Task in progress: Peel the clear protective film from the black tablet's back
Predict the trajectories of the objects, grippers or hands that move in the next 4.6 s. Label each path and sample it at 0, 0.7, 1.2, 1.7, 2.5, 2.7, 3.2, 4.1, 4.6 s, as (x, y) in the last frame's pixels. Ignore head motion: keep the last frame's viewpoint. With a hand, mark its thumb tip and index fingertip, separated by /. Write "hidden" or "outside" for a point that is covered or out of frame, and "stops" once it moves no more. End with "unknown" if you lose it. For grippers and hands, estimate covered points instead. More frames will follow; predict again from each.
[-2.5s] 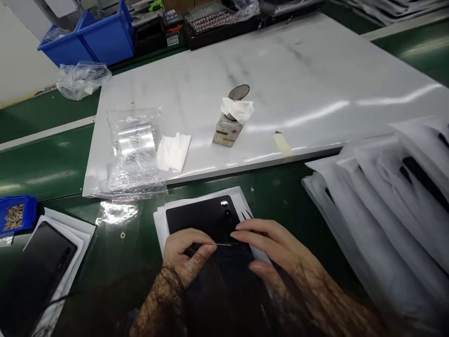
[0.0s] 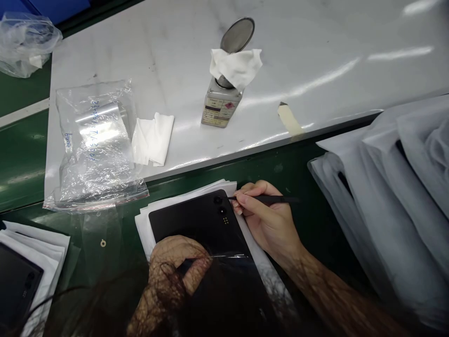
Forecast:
black tweezers: (265, 199) (269, 201) (312, 245) (314, 250) (303, 231) (268, 208) (266, 206) (257, 217) (254, 222)
right hand: (234, 194)/(250, 198) (246, 198)/(261, 202) (253, 246)/(276, 259) (251, 246)/(276, 264) (258, 231)/(281, 238) (243, 203)/(259, 208) (238, 204)/(254, 208) unknown

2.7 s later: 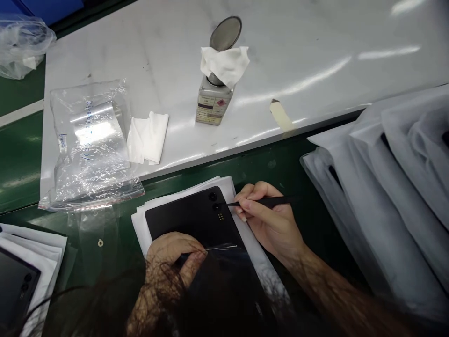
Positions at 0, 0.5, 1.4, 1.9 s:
black tweezers: (261, 202) (258, 201) (251, 212) (248, 217)

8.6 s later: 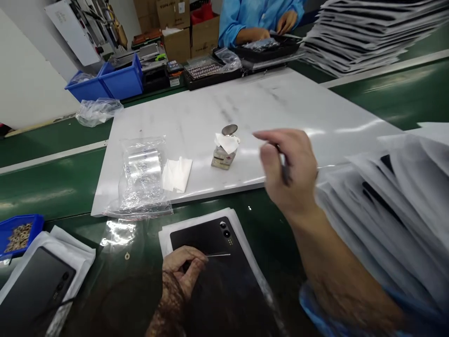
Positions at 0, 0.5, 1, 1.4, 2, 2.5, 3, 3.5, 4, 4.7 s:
black tweezers: (284, 167) (270, 284) (269, 278) (277, 284) (301, 271) (291, 265) (287, 262) (296, 278) (268, 236) (254, 229)
clear plastic film strip: (213, 256) (208, 249) (211, 253) (213, 256) (223, 265) stops
left hand: (201, 256)/(204, 263) (200, 256)/(199, 244) unknown
right hand: (255, 147)/(243, 142) (234, 262)/(224, 243) (233, 262)/(228, 241) (237, 266)/(233, 258) (272, 262)/(261, 260) (243, 262)/(252, 271) (241, 261)/(252, 270) (247, 276)/(255, 282) (243, 233)/(258, 239) (230, 222)/(243, 227)

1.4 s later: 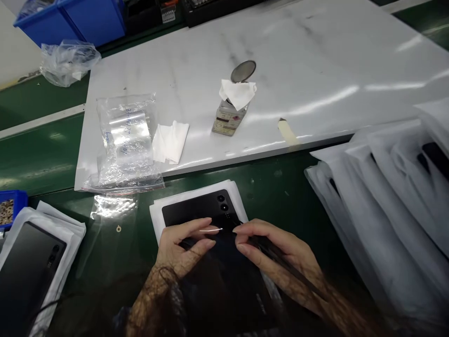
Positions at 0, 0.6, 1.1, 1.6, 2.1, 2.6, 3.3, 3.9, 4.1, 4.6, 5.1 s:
black tweezers: (281, 260) (319, 252) (303, 244) (298, 240) (307, 257) (277, 210) (258, 201) (258, 202) (259, 203) (313, 241) (316, 249)
clear plastic film strip: (209, 231) (219, 239) (222, 238) stops
left hand: (212, 241)/(212, 220) (214, 239)/(213, 238) stops
right hand: (235, 240)/(231, 233) (280, 241)/(265, 237) (243, 237)/(253, 247) (241, 236)/(253, 246) (246, 250)/(255, 259) (246, 207)/(262, 212) (231, 194)/(245, 200) (230, 195)/(244, 200) (232, 194)/(246, 200) (256, 244)/(266, 255) (254, 244)/(261, 257)

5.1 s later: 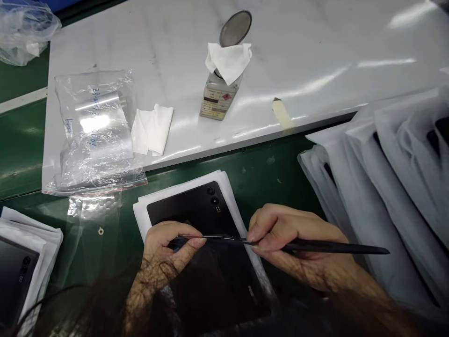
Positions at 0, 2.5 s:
black tweezers: (316, 246) (259, 217)
right hand: (246, 241)/(254, 257) (239, 192)/(218, 194)

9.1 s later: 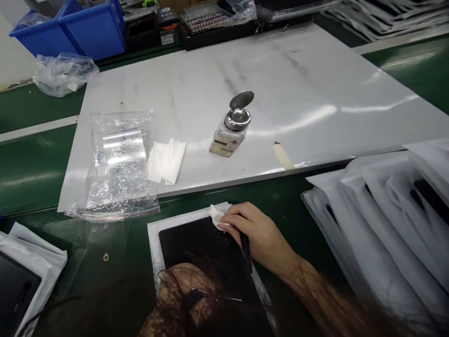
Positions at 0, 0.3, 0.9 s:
crumpled white wipe: (217, 216) (236, 211) (227, 207)
black tweezers: (246, 249) (265, 241) (263, 236)
right hand: (223, 223)/(217, 234) (243, 216)/(235, 224) (233, 208)/(230, 212)

